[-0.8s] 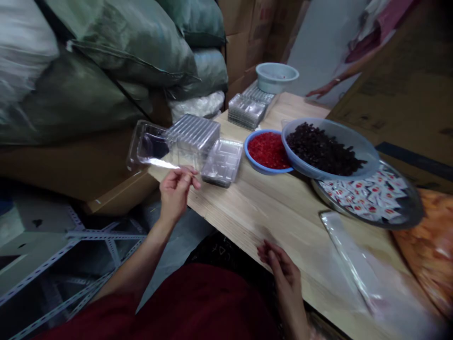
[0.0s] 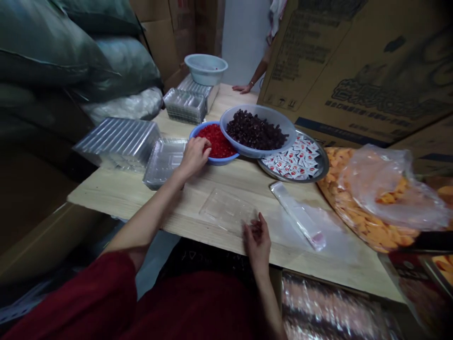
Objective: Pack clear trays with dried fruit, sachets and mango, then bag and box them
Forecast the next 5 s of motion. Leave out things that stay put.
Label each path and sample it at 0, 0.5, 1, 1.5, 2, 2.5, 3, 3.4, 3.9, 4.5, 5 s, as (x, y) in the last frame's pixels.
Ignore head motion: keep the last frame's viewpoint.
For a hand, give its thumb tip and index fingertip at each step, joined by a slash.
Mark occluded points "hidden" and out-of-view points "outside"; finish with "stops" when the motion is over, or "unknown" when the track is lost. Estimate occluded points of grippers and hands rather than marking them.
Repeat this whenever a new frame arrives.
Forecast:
red and dark dried fruit pieces: hidden hidden hidden (252, 211) (246, 202) stops
red and dark dried fruit pieces: hidden hidden hidden hidden hidden hidden hidden hidden (244, 172) (241, 210) (241, 210)
left hand: (213, 154)/(210, 149) (214, 132)/(210, 128) (248, 143)/(250, 133) (251, 214)/(252, 216) (219, 144)/(219, 142) (219, 153)/(215, 145) (216, 143)/(214, 142) (239, 133)/(240, 129) (250, 176)/(249, 175) (220, 148)/(215, 143) (215, 145)/(215, 144)
right hand: (248, 226)/(259, 214) (258, 228)/(255, 221) (257, 229)/(253, 221) (259, 231)/(255, 222) (246, 220)/(250, 206) (249, 228)/(253, 215) (250, 227)/(250, 218) (252, 227)/(251, 219) (255, 227)/(251, 221) (247, 229)/(252, 214) (241, 230)/(242, 221)

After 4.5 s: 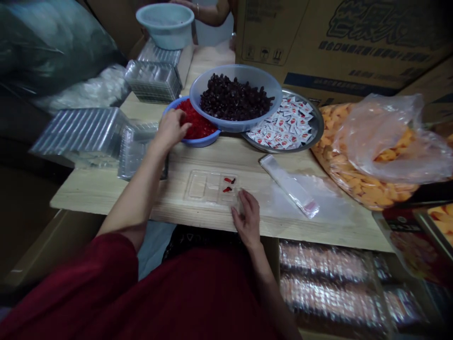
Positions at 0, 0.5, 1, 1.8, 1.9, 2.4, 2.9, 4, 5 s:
left hand: (195, 126)/(189, 121) (191, 123)/(191, 122) (196, 129)/(196, 126) (189, 122)/(189, 122) (189, 125)/(190, 123) (232, 202)/(236, 197) (229, 196)/(233, 197) (208, 192)/(216, 188) (213, 173)/(215, 173)
right hand: (234, 208)/(238, 193) (229, 210)/(229, 201) (231, 209)/(231, 201) (234, 209)/(233, 201) (235, 209)/(233, 201) (240, 207)/(236, 198) (239, 207)/(235, 199) (276, 132)/(278, 130) (233, 194)/(233, 183)

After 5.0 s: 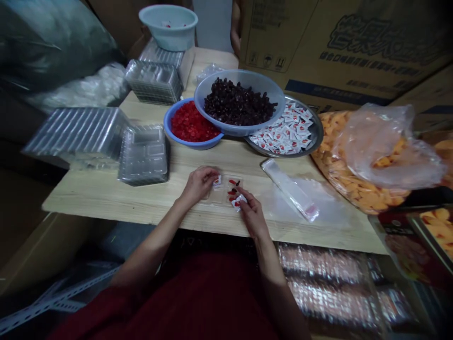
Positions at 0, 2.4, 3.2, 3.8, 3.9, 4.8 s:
white and red sachet: (239, 201) (216, 197) stops
orange dried mango slice: hidden hidden (247, 187) (206, 176) (200, 177) (197, 183)
orange dried mango slice: hidden hidden (251, 199) (218, 199) (224, 197) (202, 184)
left hand: (217, 177)/(219, 177) (209, 200)/(211, 195) (231, 196)/(228, 183) (207, 178)/(207, 177) (203, 177)/(202, 177) (199, 186)/(198, 184)
right hand: (238, 198)/(236, 187) (413, 143)/(416, 146) (259, 190)/(260, 190) (226, 193)/(226, 190) (229, 195)/(230, 192) (206, 186)/(209, 178)

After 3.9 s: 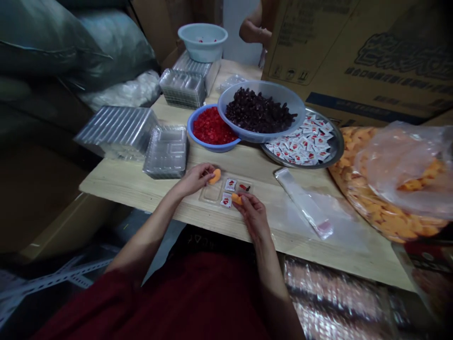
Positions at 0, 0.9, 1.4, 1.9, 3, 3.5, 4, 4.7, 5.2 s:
clear plastic lid: hidden hidden hidden hidden (165, 148) (165, 148) (165, 148) (159, 148) (224, 221)
orange dried mango slice: (236, 198) (217, 183) (213, 189) stops
left hand: (217, 177)/(216, 178) (213, 186)/(212, 184) (211, 186)/(212, 183) (243, 199)/(249, 181) (173, 170)/(169, 172) (172, 169)/(172, 173) (168, 169)/(168, 171) (151, 158)/(152, 159) (213, 218)/(218, 218)
right hand: (241, 198)/(241, 195) (220, 186)/(223, 179) (220, 190)/(217, 186) (258, 183)/(240, 180) (240, 202)/(238, 197) (241, 203)/(239, 198) (234, 203)/(232, 199) (173, 182)/(176, 164) (222, 197)/(219, 189)

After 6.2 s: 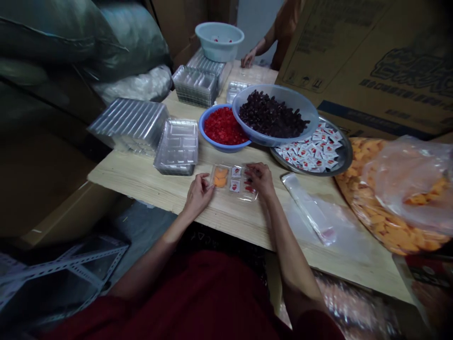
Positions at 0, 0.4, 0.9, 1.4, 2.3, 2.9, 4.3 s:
clear compartment tray: (234, 181) (239, 188) (239, 202) (240, 218) (227, 199) (242, 203) (250, 216)
clear plastic lid: (234, 179) (239, 187) (238, 201) (238, 216) (223, 197) (237, 202) (245, 215)
clear packaging bag: hidden hidden hidden (290, 219) (293, 221) (278, 217) (275, 212)
red and dark dried fruit pieces: hidden hidden hidden hidden (246, 187) (259, 192) hidden
red and dark dried fruit pieces: hidden hidden hidden hidden (249, 195) (263, 201) hidden
red dried fruit piece: (248, 189) (254, 200) hidden hidden (249, 203) (260, 210) hidden
white and red sachet: (236, 172) (242, 180) (244, 197) (246, 211) (230, 188) (243, 193) (254, 206)
white and red sachet: (235, 186) (238, 195) (237, 209) (240, 230) (230, 205) (242, 211) (254, 225)
orange dried mango slice: (221, 174) (226, 180) (231, 192) (230, 207) (214, 192) (223, 197) (235, 208)
orange dried mango slice: (220, 181) (224, 189) (225, 200) (224, 219) (212, 205) (223, 210) (234, 223)
left hand: (213, 186)/(209, 176) (217, 189)/(217, 184) (226, 189)/(222, 188) (233, 211)/(233, 205) (219, 195)/(219, 193) (231, 202)/(226, 195) (242, 215)/(240, 206)
right hand: (249, 171)/(245, 167) (252, 180)/(248, 177) (258, 198)/(252, 193) (260, 209)/(254, 206) (274, 221)/(274, 228) (271, 213)/(269, 216) (266, 203)/(260, 204)

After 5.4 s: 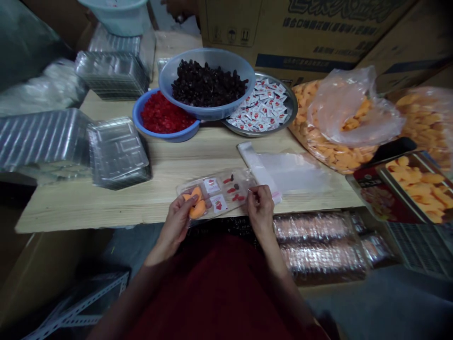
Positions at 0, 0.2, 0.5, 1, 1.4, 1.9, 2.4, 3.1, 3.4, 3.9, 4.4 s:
clear compartment tray: (212, 196) (210, 196) (208, 194) (188, 187) (186, 197) (199, 207) (203, 209) (205, 206) (213, 203) (222, 197) (233, 195)
clear plastic lid: (212, 195) (210, 195) (208, 193) (188, 186) (186, 196) (199, 206) (203, 208) (205, 205) (213, 202) (222, 196) (233, 194)
clear packaging bag: (248, 185) (245, 185) (245, 184) (242, 185) (236, 187) (234, 190) (232, 192) (230, 193) (226, 196) (230, 193) (236, 194)
red and dark dried fruit pieces: (229, 179) (225, 179) (222, 177) (198, 165) (198, 174) (212, 185) hidden hidden hidden hidden hidden
red and dark dried fruit pieces: (233, 188) (230, 189) (227, 184) (206, 171) (206, 181) (218, 194) hidden hidden hidden hidden hidden
red dried fruit piece: (239, 197) (235, 199) (233, 193) (214, 178) (214, 189) (224, 202) (224, 209) (226, 207) hidden hidden hidden
white and red sachet: (212, 184) (208, 185) (206, 183) (183, 176) (184, 186) (198, 197) (204, 198) (207, 195) (213, 192) (221, 189) hidden
white and red sachet: (219, 204) (217, 204) (215, 199) (197, 191) (198, 201) (209, 214) (210, 216) (211, 214) (220, 211) hidden hidden
orange dried mango slice: (193, 195) (190, 197) (189, 195) (167, 193) (167, 203) (182, 213) (186, 209) (187, 206) (195, 201) (207, 198) (219, 197)
orange dried mango slice: (198, 210) (196, 211) (196, 207) (179, 205) (180, 214) (192, 225) (192, 224) (192, 220) (202, 216) (213, 212) (221, 210)
left hand: (202, 197)/(198, 197) (199, 198)/(196, 195) (197, 196)/(194, 198) (176, 193)/(172, 189) (174, 203)/(171, 197) (190, 217)/(185, 206) (193, 214)/(191, 204) (194, 210)/(192, 201) (202, 204)/(198, 195) (212, 201)/(208, 194) (212, 205)/(216, 196)
right hand: (250, 194)/(246, 195) (247, 195)/(246, 197) (249, 200)/(246, 200) (235, 183)/(233, 182) (228, 188)/(227, 191) (231, 186)/(231, 189) (230, 184)/(229, 188) (233, 181)/(233, 185) (226, 187)/(224, 192) (225, 202)/(222, 206) (226, 200)/(224, 201)

